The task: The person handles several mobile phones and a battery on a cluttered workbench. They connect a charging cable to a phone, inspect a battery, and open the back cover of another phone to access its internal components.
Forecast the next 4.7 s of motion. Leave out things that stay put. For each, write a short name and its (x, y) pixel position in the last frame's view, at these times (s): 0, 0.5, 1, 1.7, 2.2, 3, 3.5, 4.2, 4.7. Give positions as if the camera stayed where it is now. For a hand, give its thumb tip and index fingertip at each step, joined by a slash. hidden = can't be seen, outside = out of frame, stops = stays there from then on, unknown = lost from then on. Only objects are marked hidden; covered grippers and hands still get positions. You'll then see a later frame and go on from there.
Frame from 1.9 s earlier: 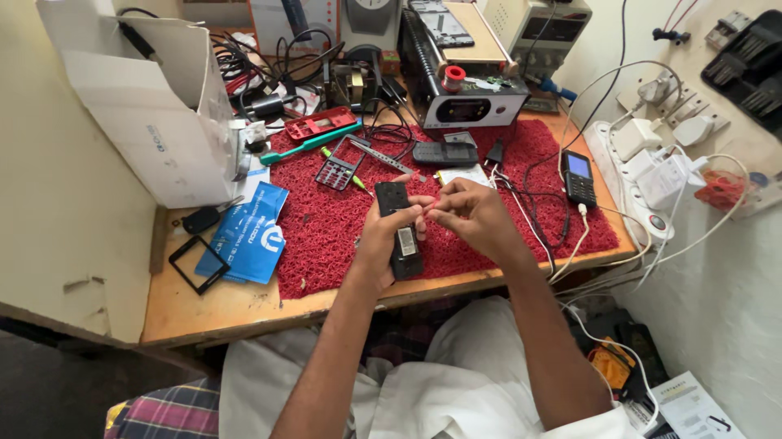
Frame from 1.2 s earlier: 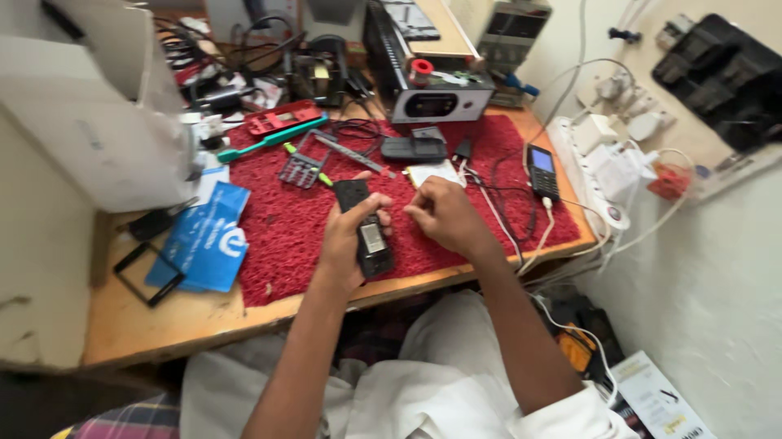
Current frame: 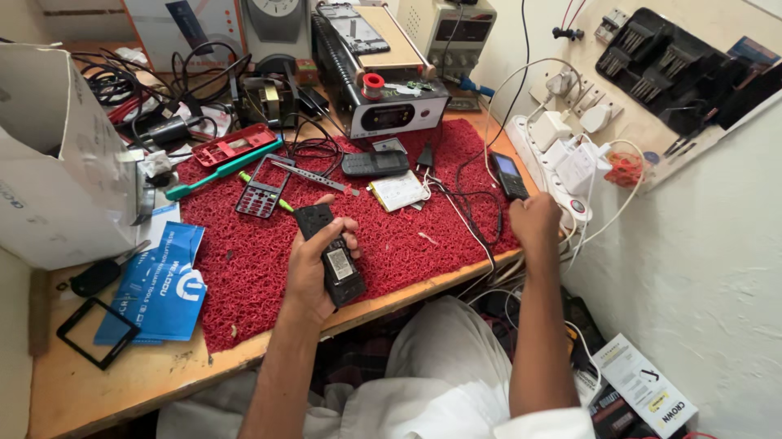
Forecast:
black Jio keypad phone: (330, 254) (331, 256) (329, 255) (326, 249) (332, 248) (295, 189) (292, 188) (298, 190) (274, 226)
black keypad phone with blue screen: (508, 177) (516, 186) (533, 198) (342, 279) (362, 278) (331, 205) (319, 213) (323, 247) (323, 247)
black phone battery: hidden hidden (530, 207) (370, 270) (384, 271) (350, 206) (342, 212) (394, 211) (370, 242)
left hand: (338, 222)/(330, 196) (339, 224)/(332, 198) (337, 223)/(331, 199) (347, 224)/(335, 201) (357, 228)/(340, 200) (323, 172)/(297, 156) (325, 179)/(299, 153) (298, 155)/(303, 144) (294, 160)/(297, 197)
right hand: (515, 200)/(526, 208) (509, 204)/(535, 192) (549, 208)/(542, 197) (379, 264)/(374, 244) (387, 243)/(388, 233) (403, 236)/(401, 228) (347, 240)/(338, 180) (394, 221)/(394, 195) (377, 245)/(372, 224)

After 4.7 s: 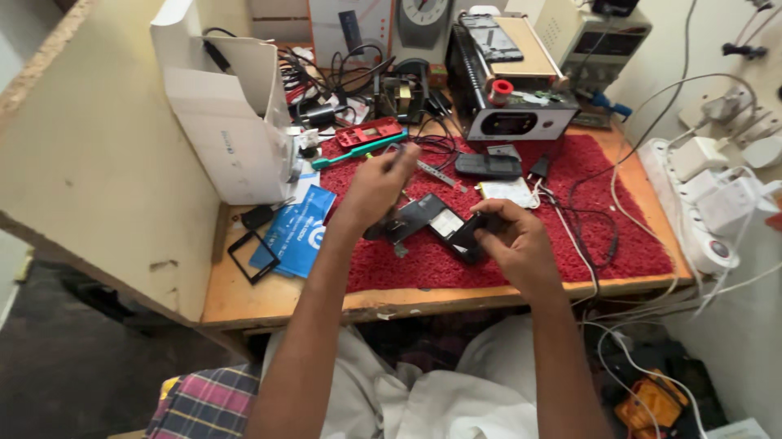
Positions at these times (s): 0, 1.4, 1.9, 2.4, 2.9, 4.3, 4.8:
black Jio keypad phone: (389, 201) (414, 253) (418, 259) (430, 263) (430, 260) (449, 263) (554, 209)
black phone battery: (470, 232) (439, 273) (423, 274) (428, 281) (434, 275) hidden hidden
left hand: (419, 146)/(411, 181) (384, 184)/(446, 183) (387, 194)/(446, 195) (398, 198)/(458, 195) (393, 205)/(449, 188) (432, 243)/(429, 216) (420, 241)/(405, 202)
right hand: (476, 236)/(476, 215) (449, 281)/(443, 238) (424, 294)/(420, 234) (412, 316)/(433, 241) (416, 329)/(434, 255) (464, 286)/(455, 248) (557, 227)/(547, 209)

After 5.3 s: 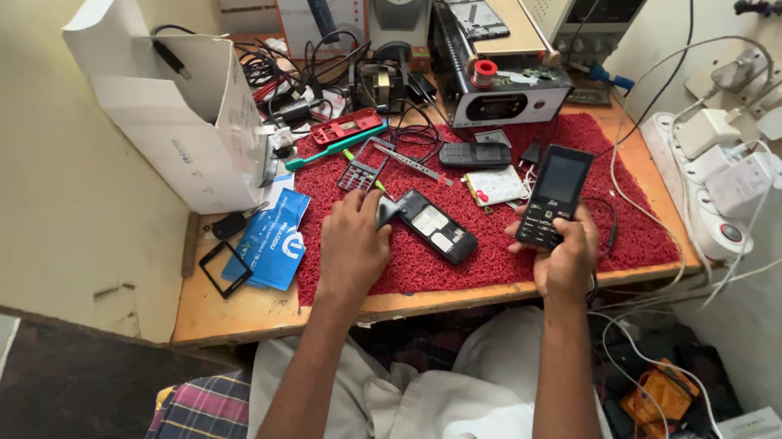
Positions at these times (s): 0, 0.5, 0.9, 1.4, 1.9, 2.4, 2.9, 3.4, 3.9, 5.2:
black Jio keypad phone: (553, 198) (554, 196) (547, 198) (554, 199) (554, 198) (553, 197) (551, 193) (506, 195) (466, 187) (460, 193)
black keypad phone with blue screen: (435, 227) (435, 227) (435, 227) (450, 208) (347, 170) (340, 175) (335, 178) stops
gray phone battery: (386, 211) (378, 214) (353, 221) stops
left hand: (389, 231)/(376, 191) (374, 230)/(361, 188) (405, 253)/(438, 195) (443, 238)/(461, 185) (358, 182)/(325, 165) (345, 178)/(328, 168) (468, 182)/(448, 173) (490, 188)/(497, 178) (450, 174)/(461, 173) (452, 179)/(461, 172)
right hand: (559, 220)/(546, 201) (558, 218)/(544, 197) (554, 219)/(540, 196) (562, 221)/(549, 196) (560, 220)/(544, 199) (558, 219)/(543, 198) (556, 220)/(544, 195) (513, 222)/(521, 168) (485, 210)/(487, 177) (472, 219)/(482, 184)

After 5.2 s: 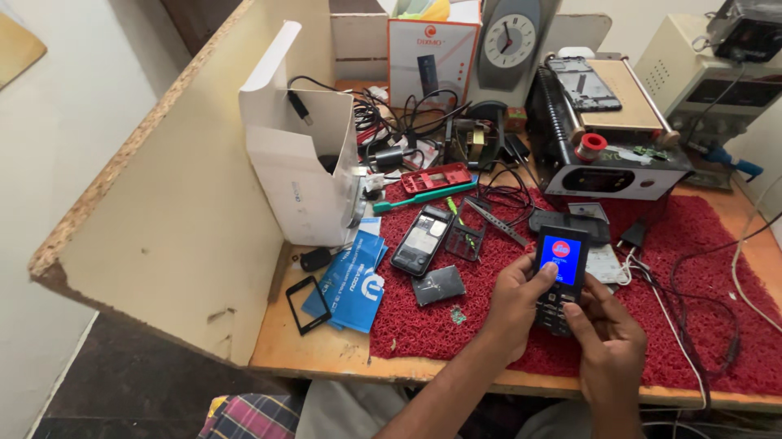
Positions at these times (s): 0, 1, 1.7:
black Jio keypad phone: (558, 279) (525, 265) (525, 273)
left hand: (553, 264)/(562, 257) (508, 249)/(527, 254) (532, 253)/(531, 254)
right hand: (568, 308)/(583, 273) (658, 304)/(663, 293) (615, 295)/(617, 284)

